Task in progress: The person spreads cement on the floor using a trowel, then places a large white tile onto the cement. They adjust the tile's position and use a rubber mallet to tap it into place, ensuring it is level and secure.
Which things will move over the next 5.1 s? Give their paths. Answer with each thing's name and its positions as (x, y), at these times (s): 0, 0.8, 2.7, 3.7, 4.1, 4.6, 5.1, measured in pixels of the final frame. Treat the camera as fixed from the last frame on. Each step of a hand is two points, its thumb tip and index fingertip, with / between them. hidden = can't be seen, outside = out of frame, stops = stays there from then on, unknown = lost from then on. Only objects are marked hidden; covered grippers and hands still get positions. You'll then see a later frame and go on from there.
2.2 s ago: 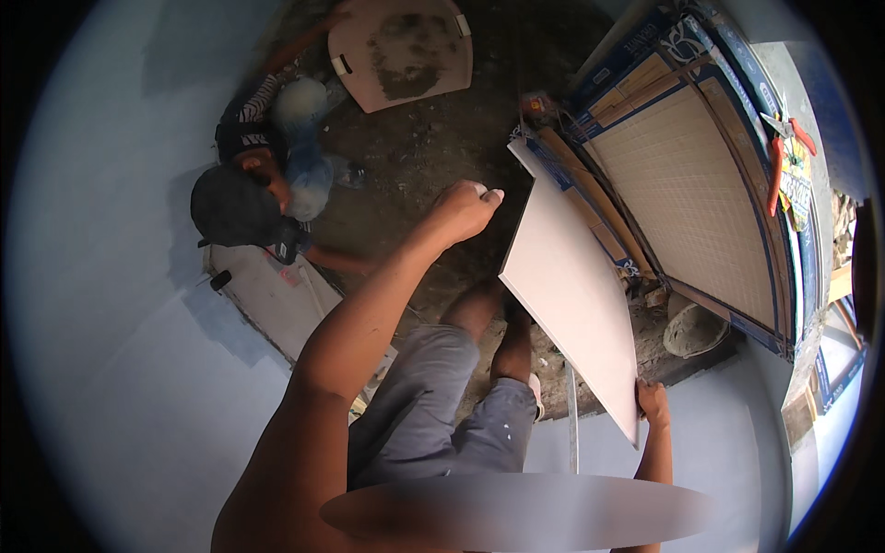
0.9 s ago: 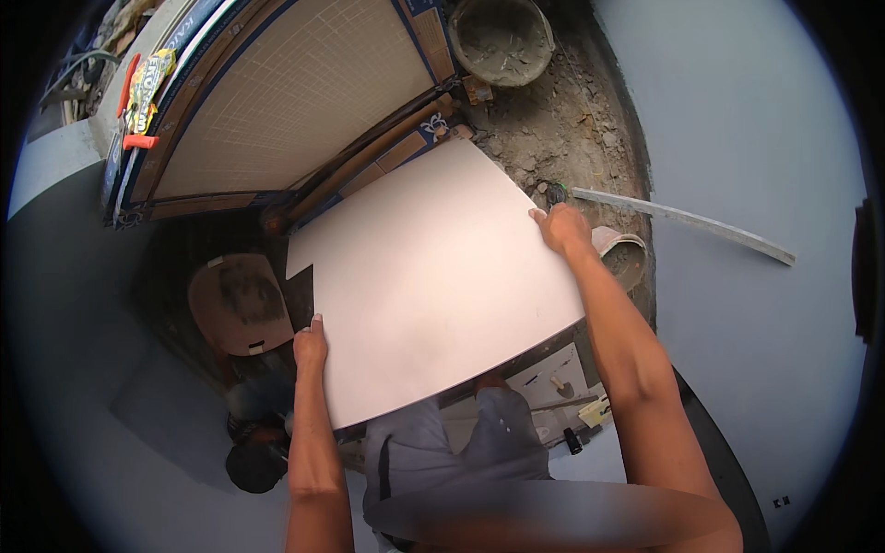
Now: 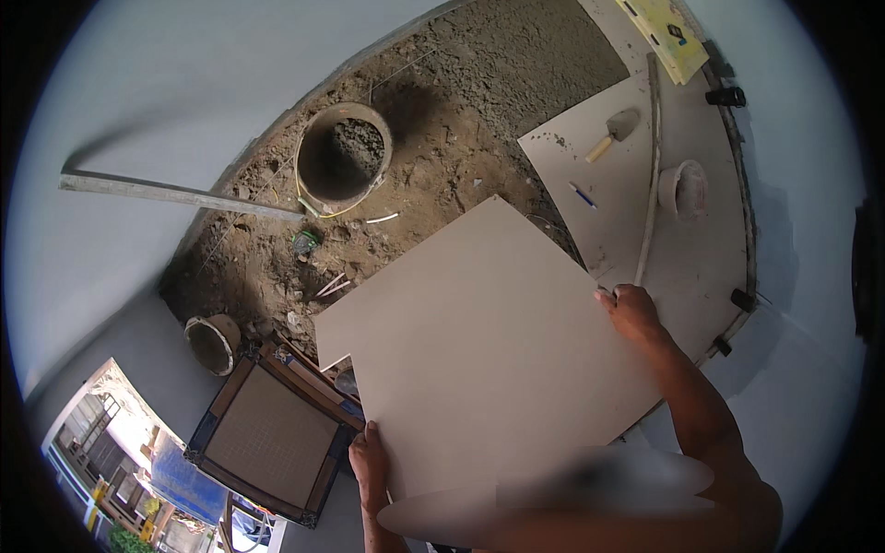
large white notched tile: (491, 359) (600, 188) (592, 109) (590, 91) (589, 79) (577, 66) (572, 65)
left hand: (372, 423)/(376, 439) (511, 126)/(482, 144) (534, 79)/(512, 84) (539, 49)/(520, 55) (536, 35)/(516, 41) (525, 23)/(506, 30) (509, 17)/(495, 17)
right hand: (599, 293)/(617, 306) (679, 297)/(670, 317) (648, 178)/(647, 195) (636, 155)/(632, 172) (635, 144)/(631, 161) (628, 130)/(621, 147) (628, 128)/(618, 135)

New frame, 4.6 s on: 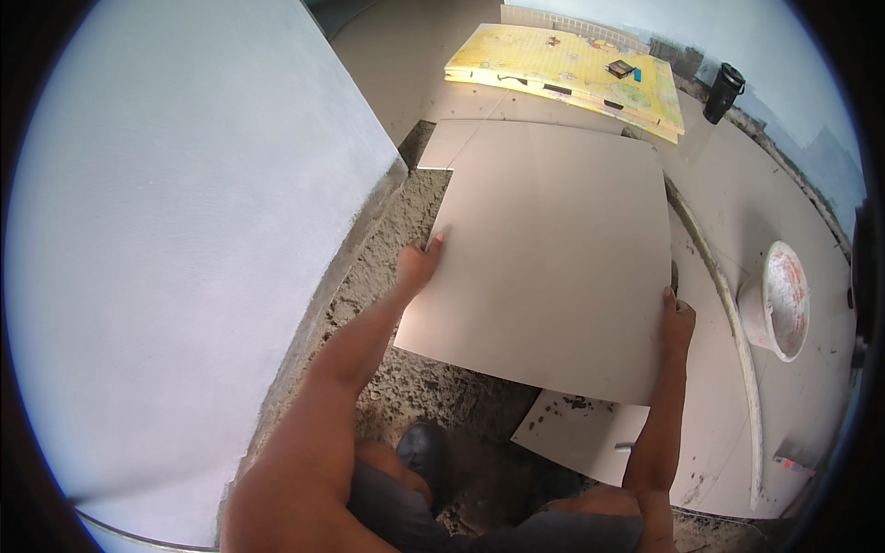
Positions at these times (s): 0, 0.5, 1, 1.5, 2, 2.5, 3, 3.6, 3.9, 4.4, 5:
large white notched tile: (546, 252) (538, 254) (520, 262) (496, 261) (491, 263) (489, 262) (481, 266) (485, 265) (479, 271) (475, 269) (482, 270)
left hand: (442, 236)/(429, 260) (420, 241)/(406, 249) (394, 274)/(386, 285) (365, 292)/(363, 306) (354, 305)/(356, 309) (351, 306)/(352, 310) (339, 307)/(342, 309) (324, 308)/(325, 313) (324, 307)/(321, 316) stops
right hand: (668, 288)/(670, 319) (667, 284)/(658, 299) (655, 290)/(648, 304) (624, 306)/(620, 321) (613, 316)/(608, 328) (605, 317)/(600, 332) (587, 321)/(582, 341) (566, 333)/(566, 356) (563, 339)/(564, 362) (554, 342)/(558, 365) (554, 347)/(557, 370)

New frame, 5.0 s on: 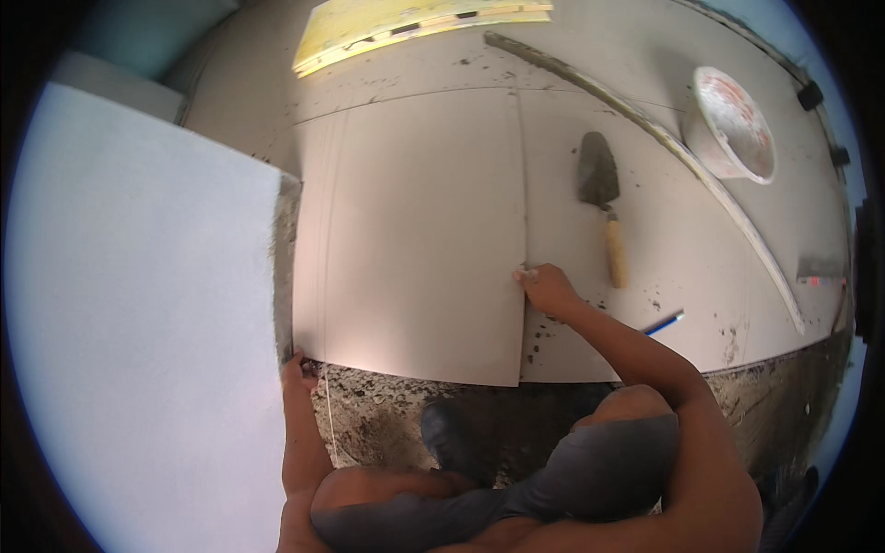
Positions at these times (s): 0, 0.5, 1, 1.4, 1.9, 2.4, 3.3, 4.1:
large white notched tile: (412, 232) (417, 239) (400, 242) (412, 259) (412, 246) (407, 225) (420, 218) (420, 218)
left hand: (294, 345)/(298, 354) (300, 345)/(301, 353) (290, 347)/(292, 354) (281, 348)/(285, 355) (285, 363)/(290, 368) (371, 200)/(339, 187) (385, 163)/(335, 159) (362, 154)/(321, 153)
right hand: (514, 272)/(530, 293) (520, 273)/(537, 293) (513, 260)/(530, 259) (475, 182)/(477, 159) (409, 135)/(416, 102) (427, 141)/(432, 108) (443, 155)/(450, 122) (422, 146)/(420, 112)

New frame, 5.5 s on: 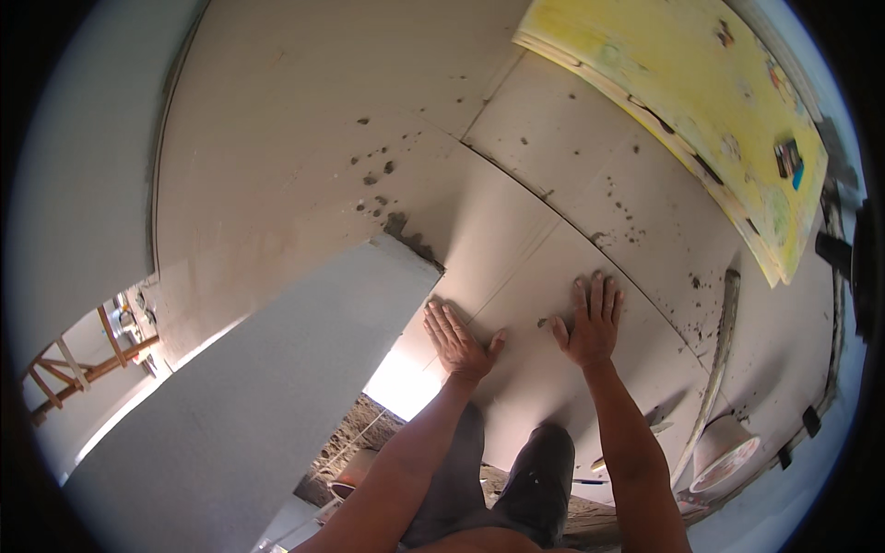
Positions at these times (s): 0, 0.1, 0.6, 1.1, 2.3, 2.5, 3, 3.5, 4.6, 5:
left hand: (505, 332)/(446, 305) (506, 333)/(447, 307) (519, 351)/(465, 325) (520, 351)/(469, 327) (488, 290)/(423, 265) (492, 284)/(440, 253) (478, 329)/(452, 288) (486, 386)/(488, 338) (347, 518)/(336, 501) outside
right hand: (557, 316)/(582, 281) (559, 317)/(584, 282) (568, 320)/(595, 285) (571, 323)/(599, 286) (543, 331)/(575, 306) (529, 410)/(547, 390) (609, 501)/(614, 502) (557, 497)/(563, 492) outside outside

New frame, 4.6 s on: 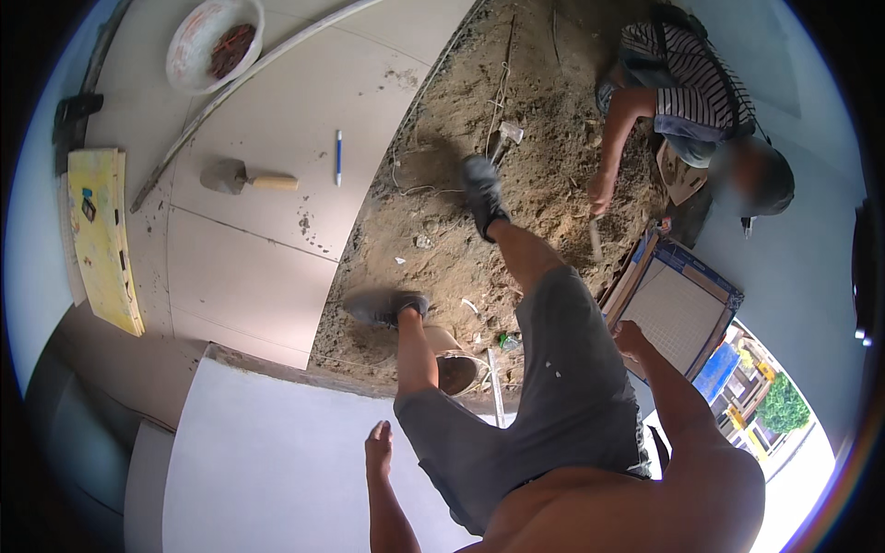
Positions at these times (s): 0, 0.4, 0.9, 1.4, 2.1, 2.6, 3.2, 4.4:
rubber mallet with wooden handle: outside outside outside outside outside outside (557, 131) (396, 375)
left hand: (384, 423)/(383, 422) (458, 275)/(442, 277) (523, 86)/(490, 92) (560, 46)/(534, 61) (615, 14)/(599, 30) (627, 39)/(616, 58) (549, 134)/(557, 126) (369, 371)/(385, 360)
right hand: (608, 337)/(613, 333) (605, 245)/(616, 254) (634, 144)/(634, 139) (613, 7)/(615, 16) outside outside (642, 90)/(637, 84) (419, 282)/(438, 277)

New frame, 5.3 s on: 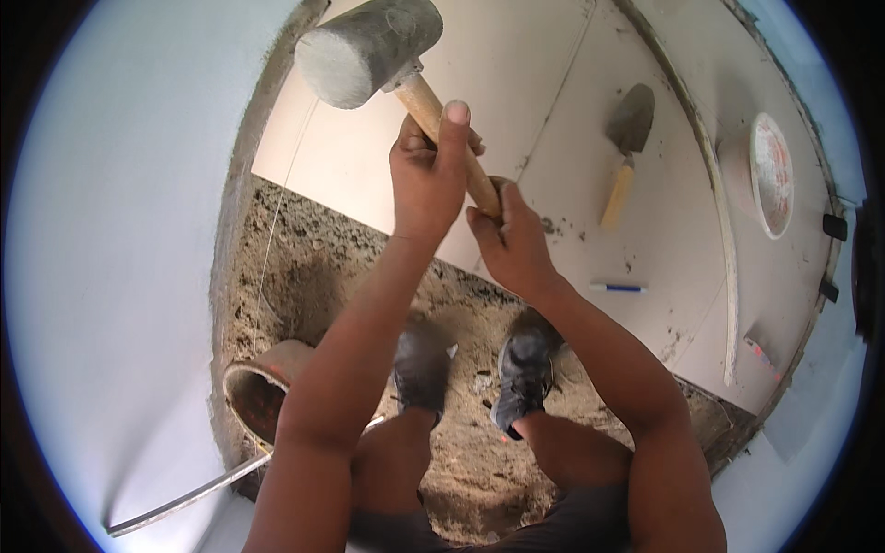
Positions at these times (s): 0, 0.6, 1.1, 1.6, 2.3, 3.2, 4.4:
rubber mallet with wooden handle: (412, 90) outside outside (417, 0) (363, 46) outside (530, 61)
left hand: (458, 112)/(462, 133) (421, 167)/(375, 102) stops
right hand: (475, 219)/(484, 197) (442, 35)/(467, 48) (449, 37)/(469, 64) (447, 40)/(469, 66) (401, 97)/(431, 117) (452, 32)/(470, 62) (547, 102)/(558, 132)

